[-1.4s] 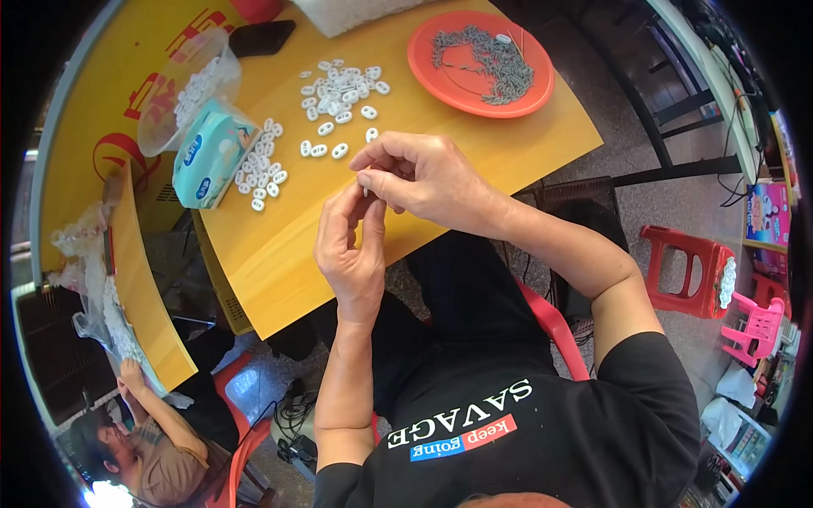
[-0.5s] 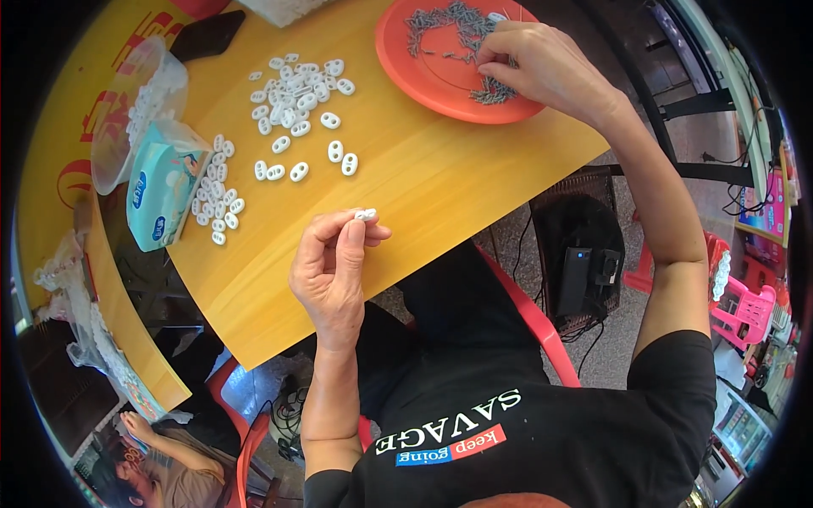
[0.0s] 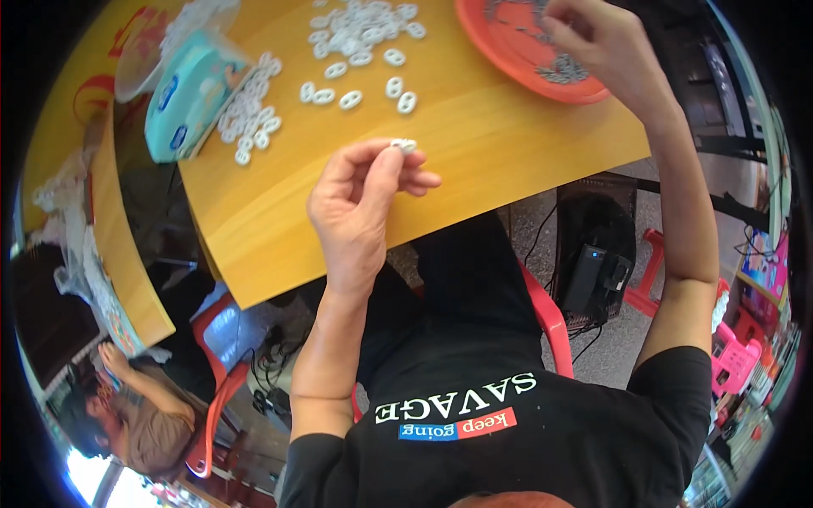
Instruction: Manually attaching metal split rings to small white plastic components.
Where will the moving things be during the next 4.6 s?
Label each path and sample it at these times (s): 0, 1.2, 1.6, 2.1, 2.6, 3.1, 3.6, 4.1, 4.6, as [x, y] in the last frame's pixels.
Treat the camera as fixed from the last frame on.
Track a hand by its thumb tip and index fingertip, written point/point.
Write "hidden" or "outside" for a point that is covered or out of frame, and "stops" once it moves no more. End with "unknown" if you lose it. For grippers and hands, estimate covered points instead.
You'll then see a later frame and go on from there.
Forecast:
white plastic cord-lock insert: [403, 146] [373, 204] [368, 200] [363, 177] [368, 182] [369, 198] [370, 200] [371, 198] [361, 192]
small metal spring: hidden [386, 199] [385, 192] [382, 183] [380, 175] [384, 186] [385, 186] [384, 190] [368, 184]
left hand: [393, 154]/[400, 145] [373, 215]/[376, 203] [369, 212]/[373, 202] [366, 188]/[369, 177] [358, 193]/[369, 186] [355, 210]/[368, 200] [358, 213]/[370, 202] [360, 217]/[367, 206] [360, 211]/[359, 203]
right hand: [554, 26]/[558, 21] [396, 190]/[383, 180] [387, 188]/[382, 178] [382, 168]/[376, 164] [394, 172]/[387, 161] [402, 178]/[390, 176] [404, 177]/[390, 177] [396, 187]/[390, 179] [382, 186]/[379, 177]

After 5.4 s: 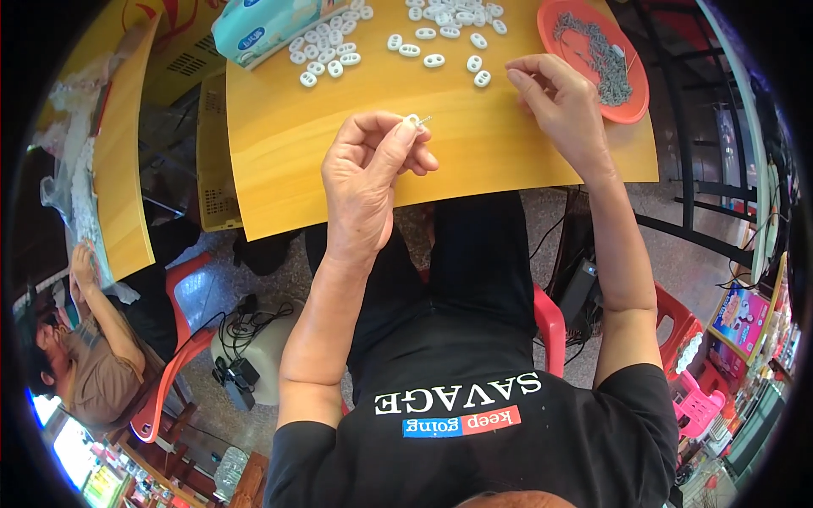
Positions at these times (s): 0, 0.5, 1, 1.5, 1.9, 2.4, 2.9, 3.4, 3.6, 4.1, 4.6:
white plastic cord-lock insert: [413, 122] [411, 117] [408, 123] [434, 132] [435, 137] [439, 141] [433, 140] [435, 139] [435, 140] [439, 141] [422, 148]
small metal spring: [426, 119] [423, 116] [420, 119] [445, 130] [447, 134] [448, 139] [442, 137] hidden hidden hidden hidden
white oval two-hole plastic shell: [483, 79] [477, 86] [486, 96] [451, 119] [450, 142] [456, 135] [449, 141] [438, 146] [440, 150] [447, 148] [394, 171]
left hand: [405, 128]/[404, 122] [405, 122]/[402, 116] [402, 129]/[405, 117] [431, 136]/[428, 127] [429, 143]/[427, 133] [437, 145]/[432, 139] [432, 143]/[429, 138] [434, 144]/[429, 139] [435, 146]/[431, 140] [433, 153]/[431, 124] [420, 160]/[453, 139]
right hand: [515, 71]/[514, 68] [487, 91]/[490, 80] [488, 95]/[491, 82] [466, 107]/[454, 95] [461, 137]/[460, 117] [481, 120]/[466, 110] [472, 125]/[461, 113] [456, 139]/[453, 120] [460, 137]/[453, 124] [470, 132]/[457, 111] [446, 153]/[429, 94]

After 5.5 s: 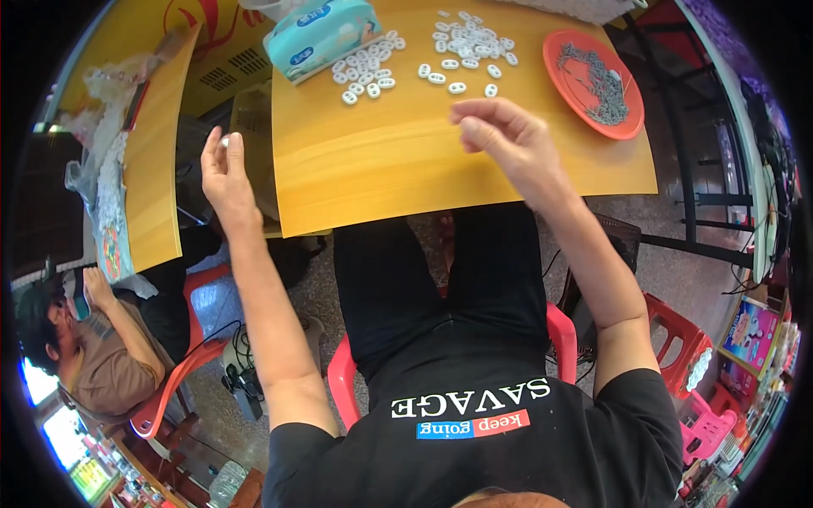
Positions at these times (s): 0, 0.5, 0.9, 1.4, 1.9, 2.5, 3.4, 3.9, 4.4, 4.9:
white plastic cord-lock insert: hidden hidden [451, 68] [450, 70] [443, 69] [463, 88] [455, 134] [464, 134] [480, 143] [491, 156]
left hand: [234, 137]/[221, 131] [380, 135]/[372, 108] [434, 145]/[435, 124] [440, 147]/[441, 129] [441, 148]/[444, 131] [441, 141]/[442, 123] [450, 142]/[448, 136] [461, 150]/[459, 135] [476, 148]/[478, 145] [488, 158]/[489, 153]
right hand: [469, 122]/[457, 108] [494, 56]/[492, 49] [470, 67]/[460, 59] [469, 68]/[469, 59] [450, 68]/[451, 58] [477, 85]/[464, 84] [477, 129]/[460, 134] [483, 135]/[471, 127] [497, 152]/[499, 146] [628, 120]/[630, 116]

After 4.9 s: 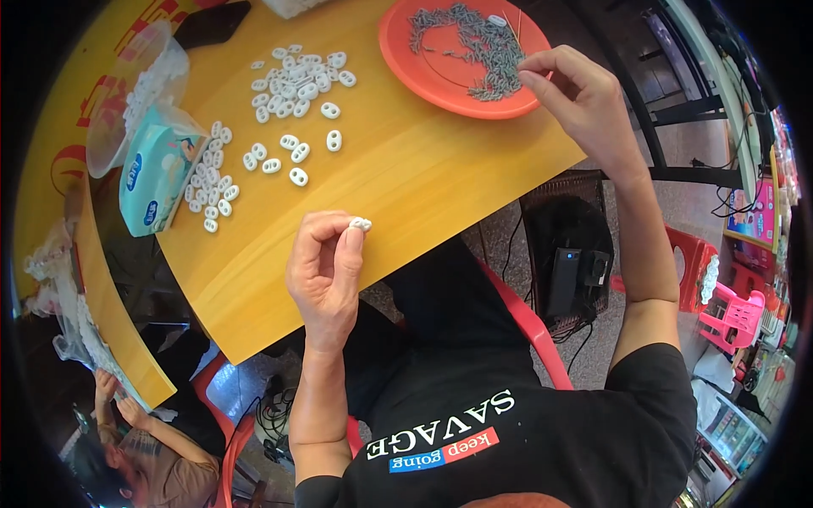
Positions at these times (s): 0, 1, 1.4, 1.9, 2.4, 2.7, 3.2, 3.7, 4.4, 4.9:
white plastic cord-lock insert: [361, 225] [361, 235] [348, 215] [327, 238] [317, 257] [319, 258] [322, 258] [321, 256] [305, 243] [320, 259]
small metal spring: hidden hidden hidden [337, 230] [325, 250] [325, 253] [330, 250] [324, 242] [314, 229] [329, 250]
left hand: [356, 231]/[355, 225] [356, 241]/[357, 232] [342, 224]/[346, 216] [326, 254]/[326, 240] [318, 271]/[318, 263] [321, 272]/[320, 265] [326, 270]/[323, 265] [327, 269]/[326, 267] [304, 257]/[309, 244] [318, 271]/[321, 265]
right hand: [527, 79]/[528, 71] [479, 79]/[488, 71] [473, 35]/[474, 31] [346, 221]/[335, 211] [332, 240]/[325, 236] [332, 247]/[324, 237] [334, 244]/[330, 234] [331, 246]/[331, 238] [322, 224]/[311, 210] [339, 251]/[338, 238]

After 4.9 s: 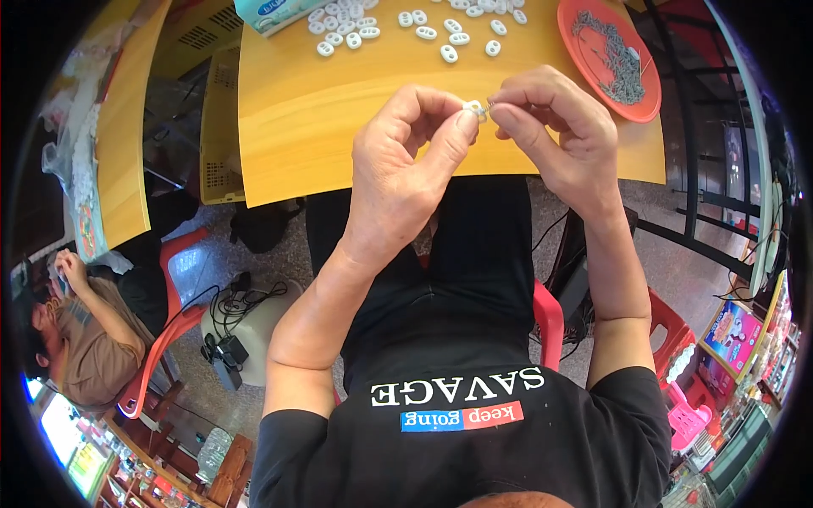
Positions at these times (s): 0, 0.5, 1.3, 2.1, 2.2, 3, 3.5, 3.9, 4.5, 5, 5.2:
white plastic cord-lock insert: [474, 110] [488, 131] [462, 114] [435, 97] [436, 94] [448, 100] [444, 104] [442, 101] [432, 98] [449, 103] [453, 103]
small metal spring: [486, 108] [498, 131] hidden [448, 91] [447, 88] [460, 99] [456, 101] [452, 94] [443, 89] [463, 98] [464, 99]
white oval two-hole plastic shell: [459, 39] [459, 39] [459, 39] [461, 40] [461, 39] [470, 87] [467, 93] [473, 87] [460, 116] [485, 81] [476, 87]
left hand: [470, 117]/[465, 118] [484, 141]/[478, 140] [463, 123]/[461, 123] [433, 102]/[436, 100] [432, 100]/[435, 97] [447, 108]/[449, 105] [445, 109]/[445, 108] [438, 109]/[439, 105] [429, 101]/[433, 97] [446, 111]/[446, 106] [450, 112]/[449, 107]
right hand: [498, 113]/[502, 102] [507, 131]/[511, 130] [476, 113]/[475, 113] [464, 41]/[464, 28] [466, 39]/[468, 28] [486, 86]/[464, 71] [481, 94]/[461, 72] [492, 86]/[464, 65] [464, 119]/[466, 98] [501, 87]/[483, 77] [499, 89]/[478, 78]

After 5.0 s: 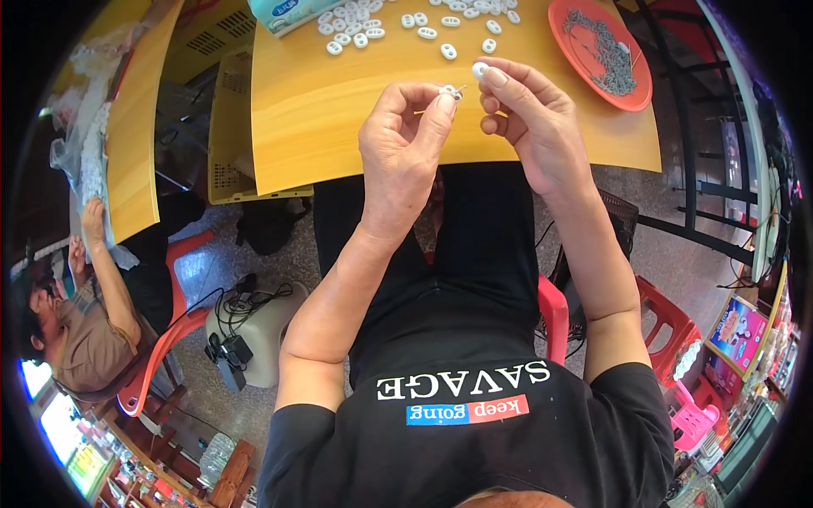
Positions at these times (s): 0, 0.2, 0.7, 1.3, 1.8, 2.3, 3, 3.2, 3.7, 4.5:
white plastic cord-lock insert: [450, 93] [454, 93] [449, 91] [448, 93] [450, 94] [447, 106] [284, 79] [196, 89] hidden hidden
white oval two-hole plastic shell: [481, 71] [474, 76] [469, 77] [457, 83] [458, 86] [442, 103] [283, 78] [196, 88] hidden hidden
left hand: [447, 100]/[447, 96] [451, 100]/[450, 97] [448, 95]/[446, 99] [446, 96]/[447, 102] [440, 96]/[446, 98] [448, 114]/[474, 98] [293, 79]/[294, 57] [210, 83]/[189, 74] [409, 88]/[410, 60] [451, 105]/[458, 84]
right hand: [496, 77]/[480, 70] [495, 78]/[476, 70] [484, 81]/[477, 69] [471, 92]/[465, 71] [473, 89]/[465, 77] [472, 105]/[456, 51] [406, 110]/[395, 68] [467, 86]/[449, 69] [488, 16]/[491, 10] [470, 12]/[468, 7]

